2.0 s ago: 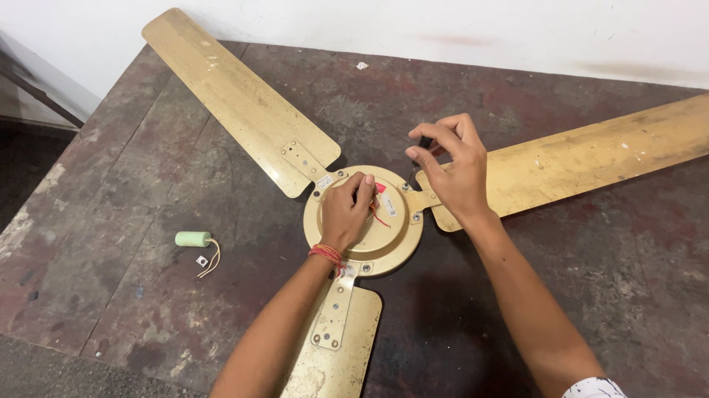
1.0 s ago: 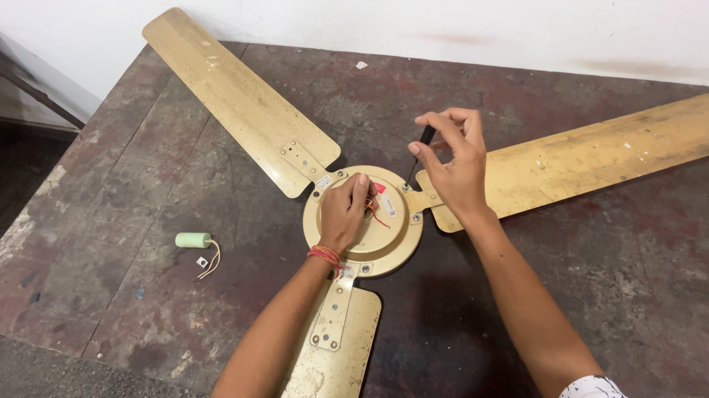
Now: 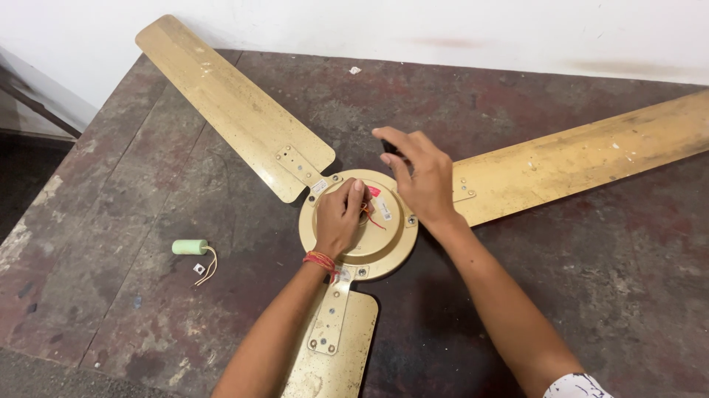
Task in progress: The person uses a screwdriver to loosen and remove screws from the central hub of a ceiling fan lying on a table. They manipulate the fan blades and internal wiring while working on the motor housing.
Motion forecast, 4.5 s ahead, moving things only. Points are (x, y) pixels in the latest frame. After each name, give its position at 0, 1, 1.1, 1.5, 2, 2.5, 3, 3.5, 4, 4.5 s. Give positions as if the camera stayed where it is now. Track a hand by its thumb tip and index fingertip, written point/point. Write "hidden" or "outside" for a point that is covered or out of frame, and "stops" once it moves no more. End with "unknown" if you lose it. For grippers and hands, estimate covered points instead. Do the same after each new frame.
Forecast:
black-handled screwdriver: (391, 153) (397, 154) (405, 157) (409, 167) (421, 156) (414, 151) (403, 151) (403, 155) (403, 152) (412, 150)
left hand: (358, 180)/(367, 201) (411, 156)/(408, 138) (422, 155)/(414, 142) (418, 151)/(429, 137) (389, 143)/(383, 127) (347, 170)/(371, 182) (353, 177)/(372, 188) stops
right hand: (386, 154)/(379, 129) (405, 178)/(406, 157) (404, 171)/(408, 160) (414, 172)/(409, 148) (413, 160)/(426, 127) (403, 150)/(418, 128) (407, 142)/(406, 118) (404, 150)/(403, 125) (401, 153)/(396, 128) (413, 142)/(421, 108)

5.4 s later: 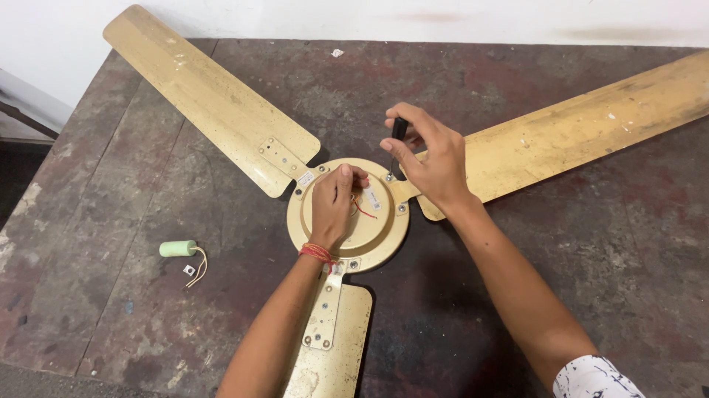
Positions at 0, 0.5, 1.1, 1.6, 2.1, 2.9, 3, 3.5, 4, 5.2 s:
black-handled screwdriver: (397, 139) (400, 138) (386, 145) (389, 142) (393, 143) (398, 140) (397, 143) (395, 146) (394, 151) (463, 111)
right hand: (386, 140)/(393, 112) (394, 139)/(396, 114) (383, 140)/(375, 120) (391, 139)/(381, 107) (394, 139)/(383, 116) (406, 136)/(390, 100) (403, 137)/(387, 107) (398, 145)/(381, 120) (396, 147)/(384, 134) (450, 102)/(461, 78)

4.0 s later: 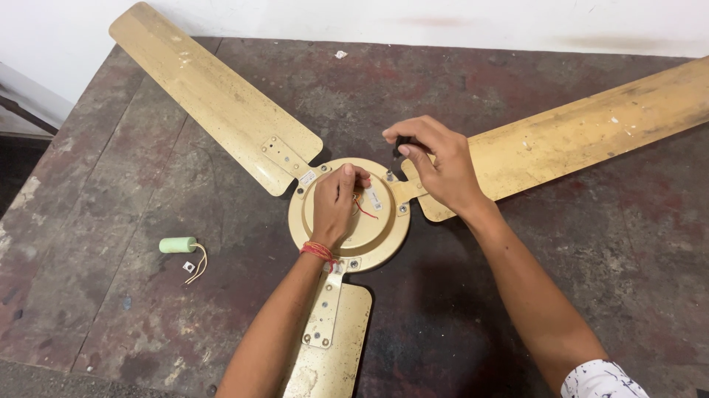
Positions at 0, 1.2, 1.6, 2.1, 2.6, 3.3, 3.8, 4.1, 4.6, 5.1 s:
black-handled screwdriver: (399, 150) (468, 112) (417, 129) (400, 145) (392, 157) (388, 160) (467, 164) (499, 216) (510, 228) (464, 229)
small metal screw: (390, 177) hidden hidden hidden hidden hidden (427, 170) (456, 217) (466, 230) (422, 231)
left hand: (347, 163)/(365, 180) (349, 163)/(365, 180) (350, 165)/(366, 179) (353, 164)/(369, 182) (353, 164)/(368, 183) (351, 167)/(368, 184) (356, 170)/(348, 157) (452, 234)/(446, 211) (448, 225)/(445, 214) (414, 234)/(416, 220)
right hand: (401, 146)/(389, 133) (455, 103)/(466, 79) (404, 140)/(415, 135) (396, 172)/(412, 159) (397, 179)/(402, 168) (393, 175)/(399, 161) (434, 174)/(434, 169) (464, 215)/(460, 209) (469, 226)/(461, 216) (431, 227)/(426, 225)

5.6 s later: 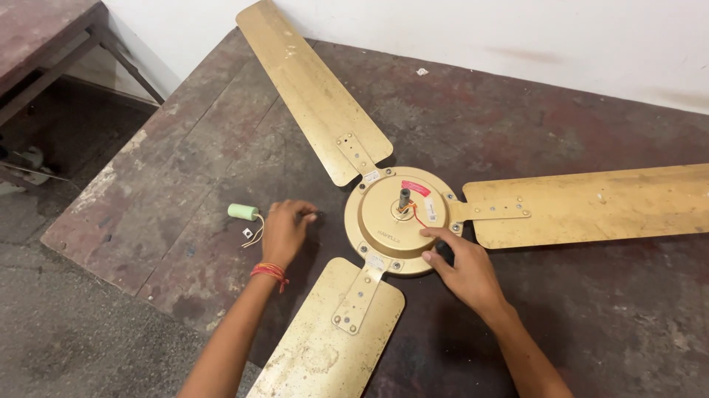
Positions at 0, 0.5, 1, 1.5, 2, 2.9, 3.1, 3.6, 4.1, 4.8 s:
black-handled screwdriver: (491, 254) (470, 253) (452, 251) (543, 225) (497, 196) (484, 199) (482, 199) (479, 198) (479, 202) (471, 201)
small metal screw: (395, 234) (336, 224) (291, 216) stops
left hand: (314, 215)/(313, 207) (294, 213)/(294, 204) (388, 181)/(391, 176) (416, 172)/(425, 190) stops
right hand: (424, 255)/(425, 231) (428, 252)/(427, 230) (430, 253)/(428, 231) (556, 201)/(545, 184) (512, 179)/(521, 166) (483, 185)/(507, 176) (481, 186)/(505, 179) (477, 185)/(498, 175) (483, 191)/(496, 177) (477, 193)/(468, 178)

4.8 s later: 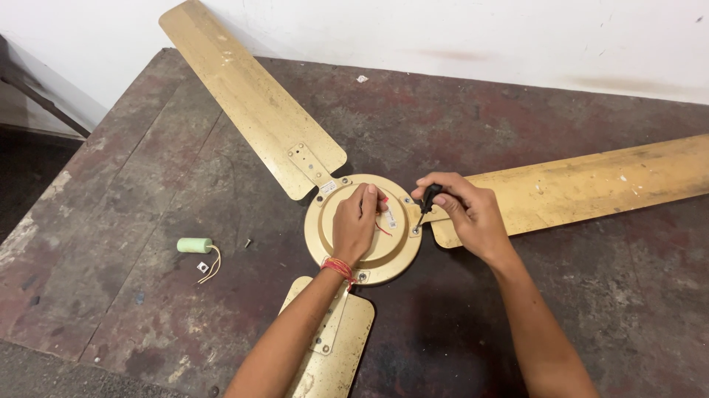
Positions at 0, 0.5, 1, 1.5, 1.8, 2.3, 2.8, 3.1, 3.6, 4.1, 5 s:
black-handled screwdriver: (428, 203) (429, 205) (442, 201) (431, 201) (427, 202) (434, 203) (432, 205) (429, 209) (428, 199) (409, 206) (437, 192)
right hand: (433, 196)/(423, 182) (436, 196)/(430, 182) (441, 187)/(449, 172) (433, 189)/(437, 168) (431, 191)/(426, 176) (433, 186)/(437, 177) (434, 189)/(433, 180) (428, 203)/(422, 192) (431, 187)/(424, 176) (411, 180)/(401, 196) (443, 161)/(441, 191)

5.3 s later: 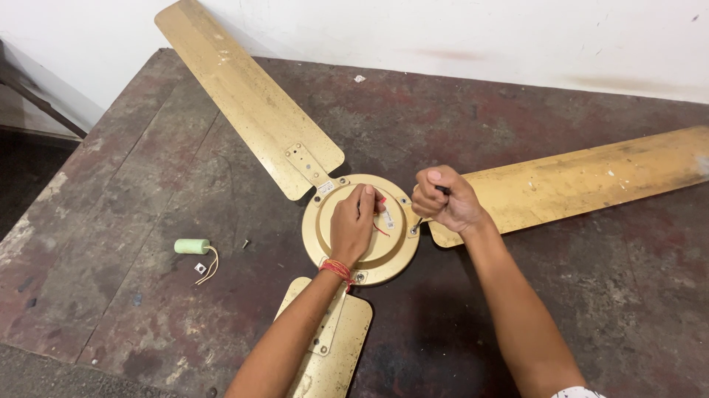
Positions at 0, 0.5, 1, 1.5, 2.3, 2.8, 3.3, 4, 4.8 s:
black-handled screwdriver: (436, 195) (422, 202) (444, 187) (407, 192) (422, 199) (440, 191) (439, 197) (423, 199) (431, 198)
right hand: (433, 169)/(444, 196) (426, 173)/(433, 185) (471, 152)/(457, 171) (422, 172)/(403, 181) (427, 173)/(421, 189) (467, 166)/(439, 184) (465, 168)/(453, 174) (443, 179)/(422, 183) (425, 180)/(435, 162)

